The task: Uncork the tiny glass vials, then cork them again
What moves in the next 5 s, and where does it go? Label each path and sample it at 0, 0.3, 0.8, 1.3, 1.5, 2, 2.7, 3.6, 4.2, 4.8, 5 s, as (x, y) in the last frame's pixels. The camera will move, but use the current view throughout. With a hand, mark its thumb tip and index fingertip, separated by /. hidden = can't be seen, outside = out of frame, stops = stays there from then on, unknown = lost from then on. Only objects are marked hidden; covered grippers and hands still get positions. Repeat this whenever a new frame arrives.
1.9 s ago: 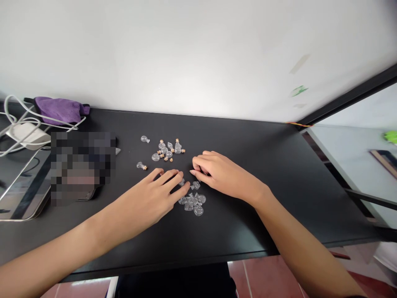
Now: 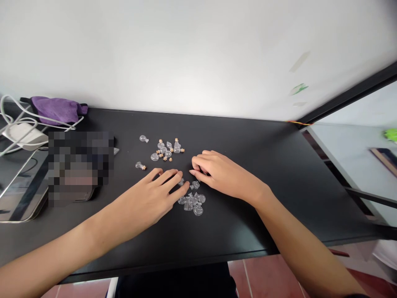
tiny clear glass vial: (181, 183) (181, 183) hidden hidden hidden (181, 187) (178, 187) (184, 187) (185, 186) (184, 191) hidden
small tan cork: hidden hidden (186, 189) (186, 189) (186, 189) (186, 187) (184, 186) (190, 186) (214, 176) (211, 173) (211, 173)
left hand: (171, 197)/(187, 186) (172, 198)/(188, 188) (177, 189)/(189, 183) (177, 189)/(189, 184) (178, 188)/(188, 187) (179, 188)/(186, 187) (179, 187)/(182, 188) (182, 191)/(182, 199) (182, 186)/(185, 186) (183, 189)/(193, 181) (192, 209)/(208, 186)
right hand: (194, 171)/(205, 176) (194, 171)/(205, 176) (193, 171)/(205, 176) (193, 170)/(204, 176) (193, 171)/(205, 177) (198, 178)/(200, 176) (199, 182)/(202, 178) (191, 187)/(197, 188) (219, 180)/(219, 177) (199, 139)/(190, 141) (205, 129)/(194, 130)

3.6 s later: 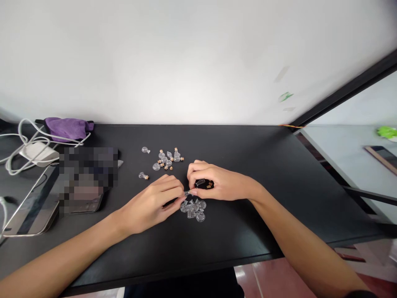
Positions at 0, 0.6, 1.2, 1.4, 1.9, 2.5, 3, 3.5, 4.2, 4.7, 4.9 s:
small tan cork: (190, 192) (213, 181) (210, 179) (210, 179) (210, 179) (210, 179) (210, 179) (210, 179) (210, 179) hidden hidden
small tan cork: (182, 159) (182, 159) (182, 159) (182, 159) (182, 159) hidden hidden hidden (180, 162) (181, 161) (193, 157)
cone-shaped clear glass vial: hidden (199, 181) (199, 181) (199, 182) (205, 197) stops
left hand: (183, 198)/(183, 205) (183, 193)/(186, 192) (184, 196)/(193, 187) (193, 214)/(207, 191) (191, 195)/(203, 179) (176, 161)/(183, 147) (179, 165)/(188, 157) (176, 167)/(185, 165) (178, 166)/(182, 162) (179, 165)/(180, 166) (180, 167)/(182, 169)
right hand: (191, 193)/(196, 194) (218, 186)/(218, 183) (196, 148)/(188, 150) (201, 138)/(191, 139) (211, 118)/(193, 129) (212, 125)/(195, 139) (208, 124)/(193, 141) (204, 127)/(192, 143) (194, 140)/(189, 155) (182, 158)/(183, 168) (191, 155)/(198, 167)

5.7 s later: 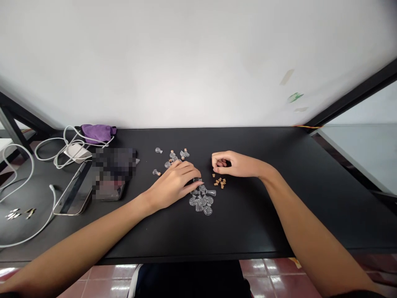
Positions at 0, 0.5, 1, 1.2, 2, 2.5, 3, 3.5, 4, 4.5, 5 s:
tiny clear glass vial: hidden hidden (194, 171) (196, 172) (198, 175) (199, 174) (198, 174) (200, 178) stops
small tan cork: hidden hidden (198, 171) (200, 171) (203, 172) (204, 172) (216, 168) (222, 172) stops
left hand: (200, 182)/(201, 179) (191, 171)/(196, 163) (193, 175)/(200, 174) (194, 177)/(202, 175) (195, 177)/(202, 177) (196, 177)/(200, 177) (195, 177)/(200, 178) (196, 179)/(203, 179) stops
right hand: (214, 171)/(220, 172) (209, 157)/(218, 165) (204, 170)/(203, 168) (203, 173)/(203, 170) (204, 172)/(206, 175) (205, 173)/(206, 175) (217, 170)/(218, 169) (223, 173)/(220, 173) (219, 169)/(217, 170) (217, 168)/(216, 169) (215, 167)/(214, 168)

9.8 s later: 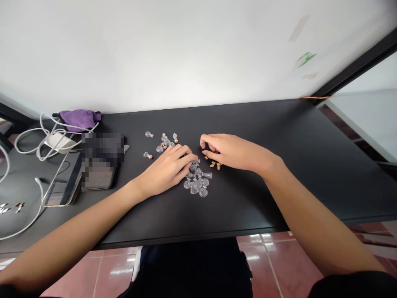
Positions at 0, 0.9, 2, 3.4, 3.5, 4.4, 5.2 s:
right hand: (206, 152)/(209, 152) (206, 154)/(208, 155) (207, 158)/(207, 159) (207, 160)/(207, 162) (207, 160)/(207, 162) (205, 162)/(204, 163) (206, 165)/(204, 164)

